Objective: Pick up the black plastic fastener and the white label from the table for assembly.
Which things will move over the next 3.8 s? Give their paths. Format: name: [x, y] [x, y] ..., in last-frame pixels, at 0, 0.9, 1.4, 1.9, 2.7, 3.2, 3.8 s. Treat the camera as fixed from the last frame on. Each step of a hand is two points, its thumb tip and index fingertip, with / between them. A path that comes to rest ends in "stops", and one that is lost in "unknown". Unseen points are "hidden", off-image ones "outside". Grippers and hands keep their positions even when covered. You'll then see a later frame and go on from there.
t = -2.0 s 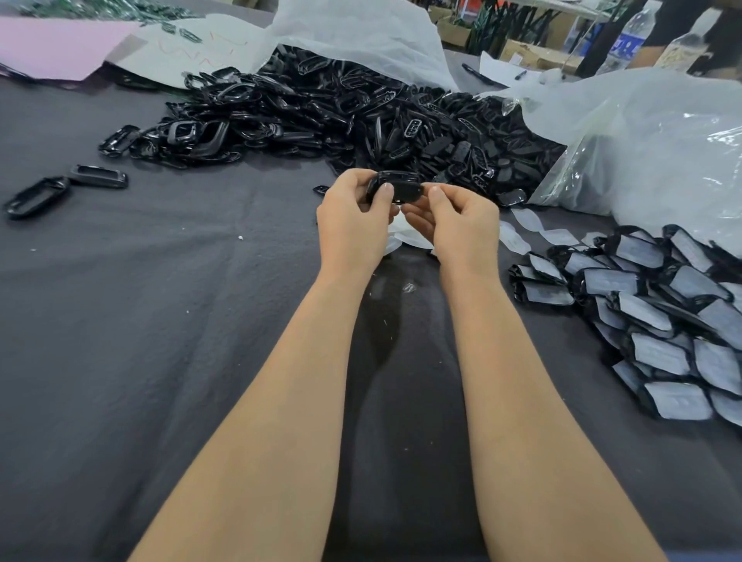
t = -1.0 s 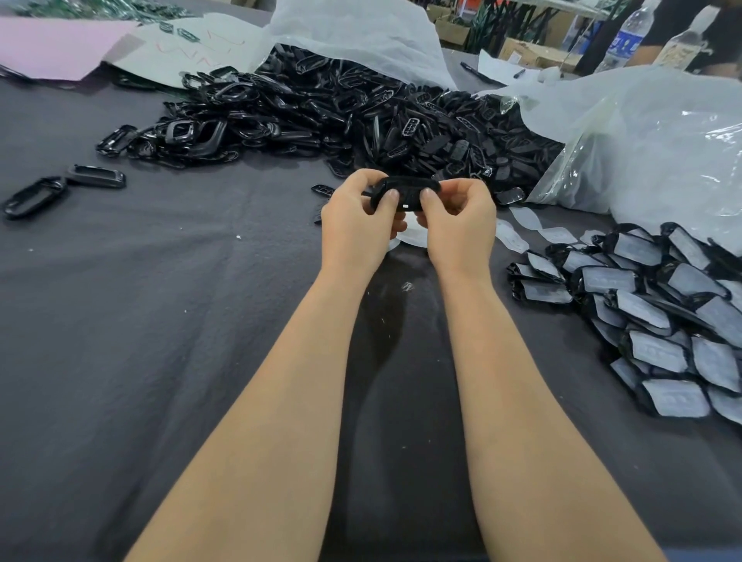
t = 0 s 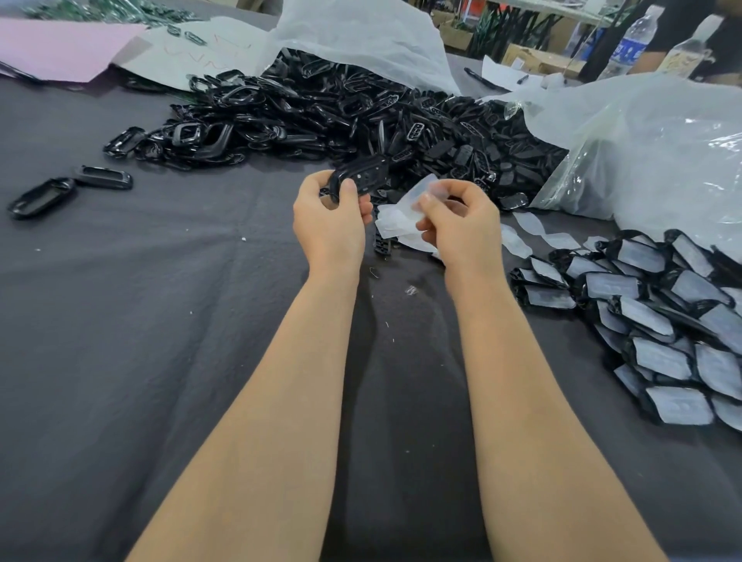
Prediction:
black oval plastic fastener: [358, 177] [370, 180] [370, 181] [373, 181] [399, 185] [408, 188] [422, 193]
translucent white label: [419, 195] [428, 199] [420, 193] [448, 183] [407, 191] [416, 192] [424, 194]
left hand: [343, 184]/[342, 176] [354, 184]/[352, 174] [355, 184]/[353, 174] [356, 185]/[354, 174] [389, 192]/[390, 176] [399, 193]/[402, 179] [403, 189]/[412, 182]
right hand: [426, 200]/[428, 192] [442, 197]/[446, 192] [421, 193]/[422, 193] [449, 189]/[457, 185] [427, 186]/[425, 186] [434, 186]/[437, 186] [445, 184]/[457, 179]

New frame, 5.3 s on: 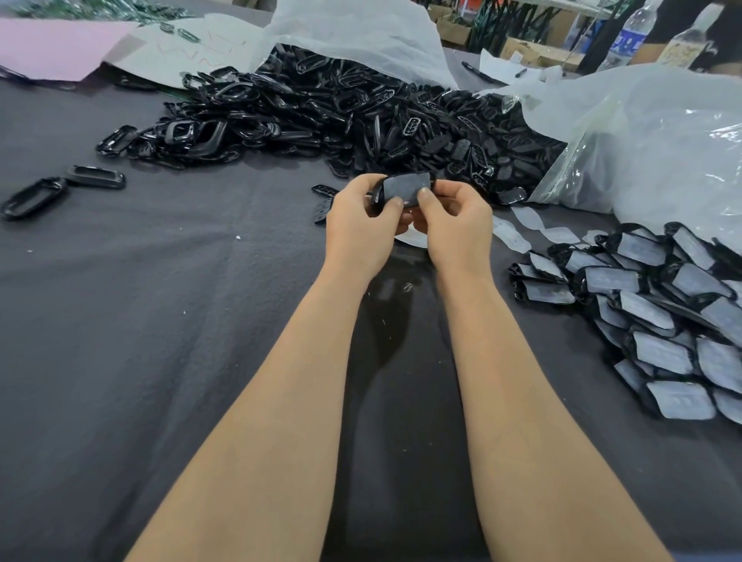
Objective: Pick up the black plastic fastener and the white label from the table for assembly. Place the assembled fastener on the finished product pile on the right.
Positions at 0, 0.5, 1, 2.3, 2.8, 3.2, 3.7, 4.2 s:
black oval plastic fastener: [403, 190] [405, 193] [393, 197] [401, 200] [408, 198] [540, 208] [622, 294] [625, 276]
translucent white label: [406, 189] [405, 193] [394, 197] [401, 200] [408, 198] [541, 209] [624, 297] [626, 276]
left hand: [393, 202]/[397, 185] [389, 203]/[400, 181] [389, 194]/[395, 180] [380, 202]/[377, 184] [385, 208]/[401, 185] [527, 194]/[512, 195] [602, 255]/[584, 242] [406, 170]/[414, 167]
right hand: [423, 192]/[423, 187] [424, 186]/[426, 186] [414, 191]/[413, 189] [409, 210]/[421, 188] [432, 205]/[430, 188] [566, 206]/[566, 203] [665, 282]/[678, 266] [433, 188]/[427, 179]

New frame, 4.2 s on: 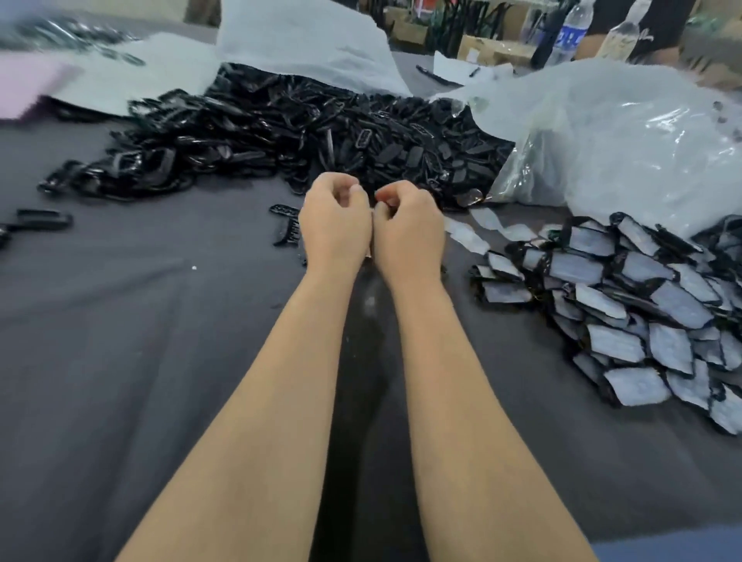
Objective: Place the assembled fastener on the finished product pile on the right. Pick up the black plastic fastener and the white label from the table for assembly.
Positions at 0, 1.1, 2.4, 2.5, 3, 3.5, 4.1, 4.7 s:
black oval plastic fastener: hidden hidden [212, 195] [208, 195] [241, 197] [300, 201] [324, 207] [350, 204]
small black plastic insert: [282, 233] [282, 233] [282, 233] [282, 233] [294, 216] [336, 211] [374, 202] [359, 203]
left hand: [353, 186]/[361, 181] [164, 181]/[164, 173] [177, 197]/[198, 191] [168, 201]/[190, 193] [221, 191]/[240, 191] [279, 200]/[300, 201] [308, 207]/[320, 202] [331, 206]/[345, 199]
right hand: [381, 201]/[376, 191] [194, 190]/[204, 171] [296, 210]/[291, 200] [268, 237]/[276, 215] [315, 215]/[301, 212] [355, 217]/[341, 206] [388, 202]/[384, 189] [377, 193]/[377, 186]

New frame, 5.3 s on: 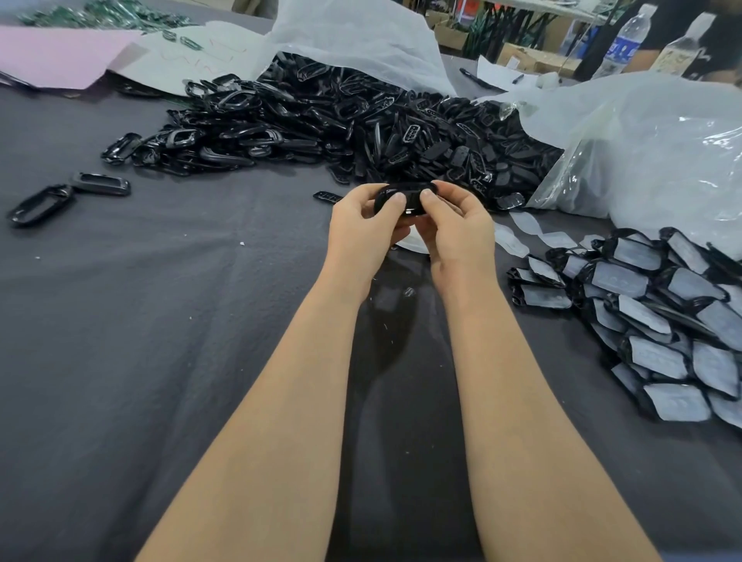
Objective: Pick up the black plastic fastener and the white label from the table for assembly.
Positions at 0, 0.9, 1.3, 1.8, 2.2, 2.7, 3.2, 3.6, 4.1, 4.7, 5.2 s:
black oval plastic fastener: [405, 198] [397, 195] [399, 201] [351, 181] [354, 187] [367, 186] [372, 191] [373, 189] [376, 190] [396, 192] [410, 190]
small black plastic insert: [408, 198] [402, 197] [402, 203] [355, 180] [357, 187] [371, 186] [375, 192] [376, 190] [380, 191] hidden hidden
translucent white label: hidden hidden hidden hidden [412, 225] [429, 196] [422, 198] [443, 178] [434, 195] [404, 189] [416, 189]
left hand: [397, 199]/[399, 192] [386, 195]/[395, 181] [384, 202]/[397, 196] [337, 184]/[342, 181] [340, 192]/[345, 188] [353, 188]/[357, 183] [356, 194]/[361, 185] [357, 194]/[361, 182] [360, 195]/[365, 182] [395, 190]/[403, 184] [386, 195]/[409, 179]
right hand: [422, 194]/[430, 185] [414, 195]/[424, 196] [417, 201]/[423, 203] [448, 205]/[438, 195] [396, 224]/[416, 209] [440, 197]/[432, 193] [427, 205]/[445, 179] [446, 185]/[446, 181] [430, 204]/[447, 168] [421, 186]/[418, 182] [427, 189]/[450, 173]

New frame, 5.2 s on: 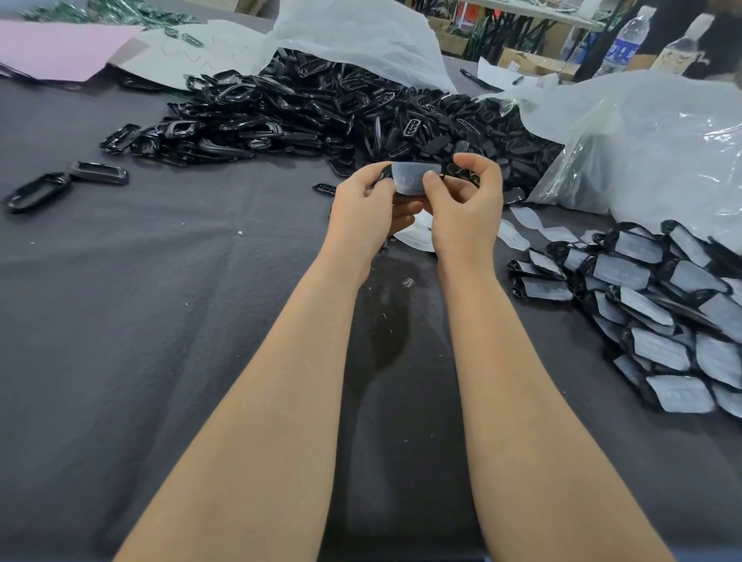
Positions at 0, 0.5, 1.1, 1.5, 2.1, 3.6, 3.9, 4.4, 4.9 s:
black oval plastic fastener: [409, 180] [406, 184] [401, 188] [395, 187] [403, 189] [401, 191] [400, 193] [405, 190] [400, 186]
translucent white label: [415, 178] [409, 182] [405, 187] [400, 186] [405, 189] [405, 191] [404, 193] [406, 190] [402, 185]
left hand: [385, 184]/[409, 168] [390, 185]/[399, 172] [387, 185]/[394, 178] [381, 188]/[388, 180] [389, 184]/[394, 179] [386, 180]/[400, 180] [384, 183]/[394, 182] [387, 190]/[394, 191] [392, 194]/[391, 188]
right hand: [427, 178]/[450, 162] [427, 180]/[430, 176] [429, 181]/[425, 178] [421, 183]/[421, 185] [421, 186]/[423, 185] [423, 186]/[419, 177] [424, 187]/[419, 176] [424, 187]/[421, 177] [408, 195]/[416, 175]

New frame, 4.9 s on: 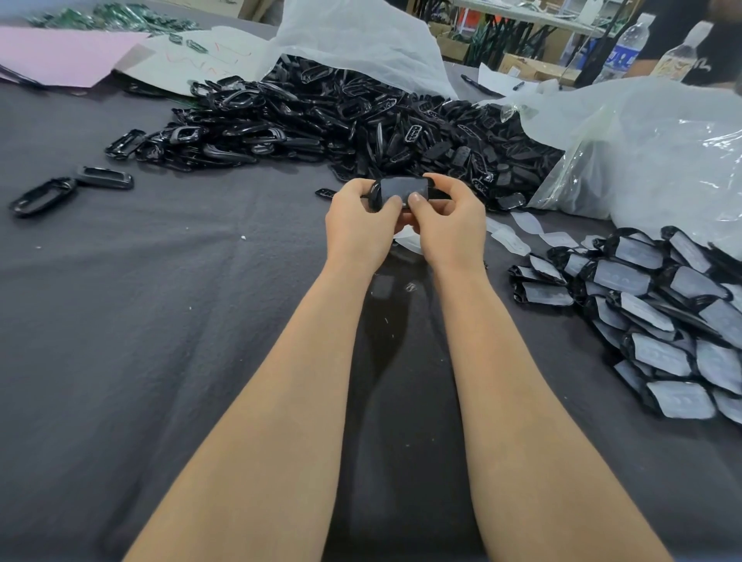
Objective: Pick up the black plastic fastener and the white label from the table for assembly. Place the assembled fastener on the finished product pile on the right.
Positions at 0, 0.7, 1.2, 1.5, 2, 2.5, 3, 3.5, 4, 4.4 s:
black oval plastic fastener: [402, 192] [399, 191] [395, 191] [409, 188] [622, 238] [625, 277] stops
translucent white label: [403, 191] [400, 190] [396, 190] [410, 188] [625, 240] [626, 277] stops
black oval plastic fastener: hidden hidden hidden hidden hidden hidden hidden hidden [196, 146] [290, 155]
left hand: [394, 200]/[393, 194] [379, 198]/[382, 183] [381, 203]/[378, 182] [386, 185]/[384, 175] [593, 226]/[578, 220] [589, 222]/[575, 216] [244, 156]/[238, 142] [161, 148]/[150, 139] [144, 135]/[133, 135] [262, 131]/[277, 152]
right hand: [410, 201]/[417, 181] [411, 203]/[418, 180] [405, 204]/[413, 184] [417, 198]/[424, 179] [650, 239]/[655, 233] [656, 261]/[684, 240] [306, 187]/[303, 173] [183, 166]/[171, 148] [205, 139]/[206, 132] [304, 153]/[308, 147]

